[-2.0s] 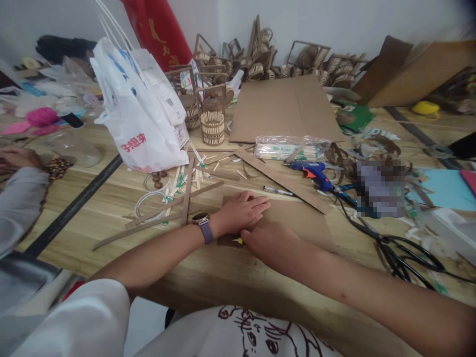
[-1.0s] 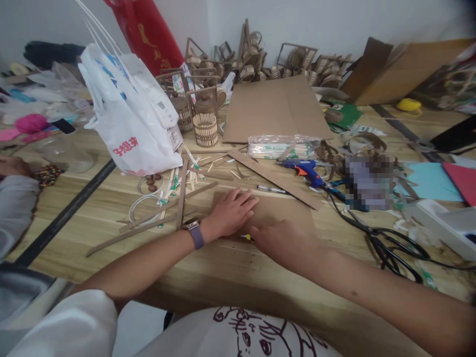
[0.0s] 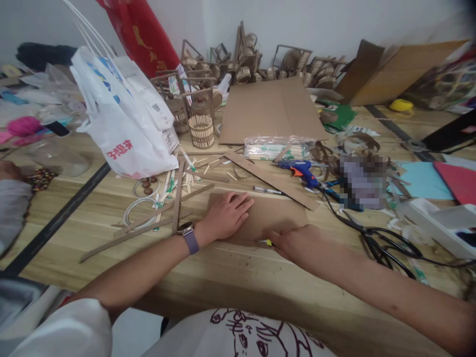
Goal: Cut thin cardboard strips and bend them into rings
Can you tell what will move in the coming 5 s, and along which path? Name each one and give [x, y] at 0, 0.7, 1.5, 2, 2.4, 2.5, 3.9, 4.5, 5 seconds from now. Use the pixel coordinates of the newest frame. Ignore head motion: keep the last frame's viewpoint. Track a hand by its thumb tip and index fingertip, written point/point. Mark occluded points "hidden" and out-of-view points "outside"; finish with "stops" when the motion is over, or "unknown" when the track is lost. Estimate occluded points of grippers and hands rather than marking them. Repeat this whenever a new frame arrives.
black and yellow utility knife: [270, 243] [275, 243] [309, 245] [288, 244] [295, 246] [298, 246] [291, 245] [322, 250] [352, 254]
left hand: [248, 215]/[252, 202] [257, 219]/[259, 203] stops
right hand: [282, 242]/[274, 240] [287, 242]/[279, 242] [311, 247]/[309, 249] [293, 245]/[292, 244] [302, 244]/[296, 241] [305, 244]/[298, 241] [297, 245]/[292, 243] [326, 251]/[321, 251] [351, 249]/[357, 255]

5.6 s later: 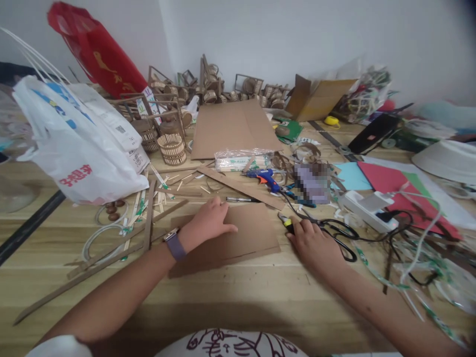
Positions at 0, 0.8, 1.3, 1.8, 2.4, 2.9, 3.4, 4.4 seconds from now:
small cardboard sheet with barcode: [227, 236] [241, 191] [230, 259] [229, 260] [228, 260] [224, 255] [228, 252] [227, 252]
black and yellow utility knife: [291, 228] [309, 242] [309, 242] [309, 242] [309, 242] [309, 242] [304, 239] [309, 260]
left hand: [236, 226]/[226, 214] [231, 223]/[235, 219] [206, 282]/[214, 276] [213, 296]/[204, 301] [210, 275]/[220, 260] [230, 287]/[239, 267] [231, 275]/[235, 269] [232, 279]/[233, 272]
right hand: [292, 232]/[292, 220] [294, 232]/[283, 228] [277, 292]/[253, 273] [259, 290]/[254, 290] [254, 273]/[240, 254] [255, 267]/[246, 246] [312, 251]/[307, 238] [312, 263]/[310, 277]

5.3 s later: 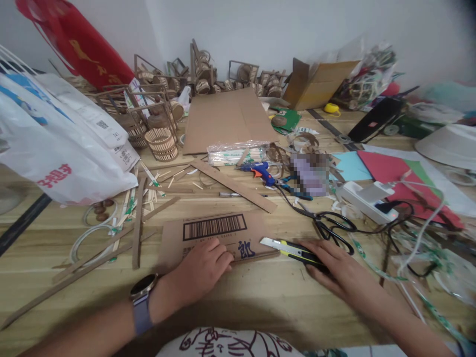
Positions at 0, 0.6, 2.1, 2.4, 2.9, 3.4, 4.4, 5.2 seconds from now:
black and yellow utility knife: [299, 254] [298, 254] [294, 246] [294, 247] [291, 249] [290, 254] [279, 245] [268, 259]
left hand: [229, 263]/[225, 267] [226, 249]/[236, 232] [230, 252]/[230, 222] [225, 252]/[233, 230] [226, 252]/[234, 230] [227, 252]/[233, 228] [223, 262]/[228, 235] [225, 261]/[227, 233]
right hand: [309, 263]/[295, 245] [307, 263]/[291, 241] [299, 253]/[288, 233] [299, 254]/[289, 235] [298, 258]/[289, 239] [293, 258]/[285, 239] [282, 250]/[276, 231] [271, 266]/[263, 246]

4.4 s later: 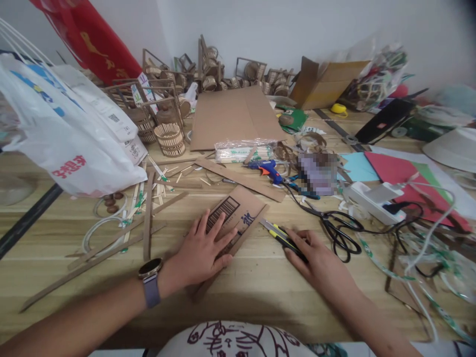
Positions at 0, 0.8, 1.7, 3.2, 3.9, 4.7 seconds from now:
black and yellow utility knife: [286, 242] [275, 255] [271, 257] [254, 271] [249, 278] [231, 306]
left hand: [231, 257]/[235, 231] [232, 256]/[235, 229] [231, 268]/[251, 229] [238, 242]/[250, 229] stops
right hand: [289, 247]/[283, 229] [278, 262]/[271, 242] [275, 264]/[266, 243] [267, 282]/[258, 259] [262, 288]/[254, 266] [246, 308]/[237, 286]

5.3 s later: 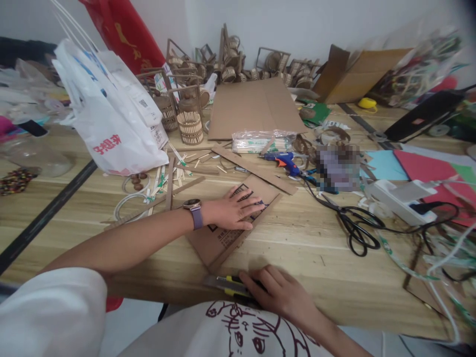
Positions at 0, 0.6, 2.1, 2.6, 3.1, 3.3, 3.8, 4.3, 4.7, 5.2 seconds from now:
small cardboard sheet with barcode: [232, 220] [252, 212] [250, 204] stops
black and yellow utility knife: [237, 288] [297, 277] [320, 239] stops
thin cardboard strip: hidden [272, 217] [265, 188] [276, 172] [240, 176] [232, 170] [229, 164] [231, 156] [232, 156] [235, 163]
left hand: [252, 228]/[265, 209] [249, 244]/[234, 237] [220, 213]/[220, 224] [256, 211]/[246, 216] [256, 203]/[253, 200] [253, 201]/[248, 197] [253, 203]/[247, 199] [253, 209]/[248, 202] stops
right hand: [250, 286]/[240, 274] [306, 284]/[290, 260] unknown

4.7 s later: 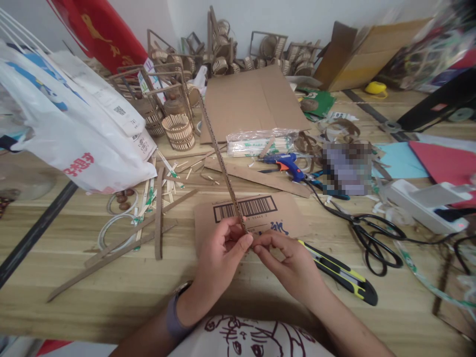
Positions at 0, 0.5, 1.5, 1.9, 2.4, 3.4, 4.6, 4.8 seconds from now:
thin cardboard strip: [223, 171] [227, 178] [231, 174] [233, 171] [234, 181] [248, 195] [247, 196] [241, 189]
left hand: [252, 234]/[246, 222] [252, 234]/[248, 222] [248, 234]/[238, 217] [248, 235]/[239, 218] [250, 235]/[240, 218] [248, 246]/[251, 255] [257, 244]/[255, 236] [255, 243]/[252, 234]

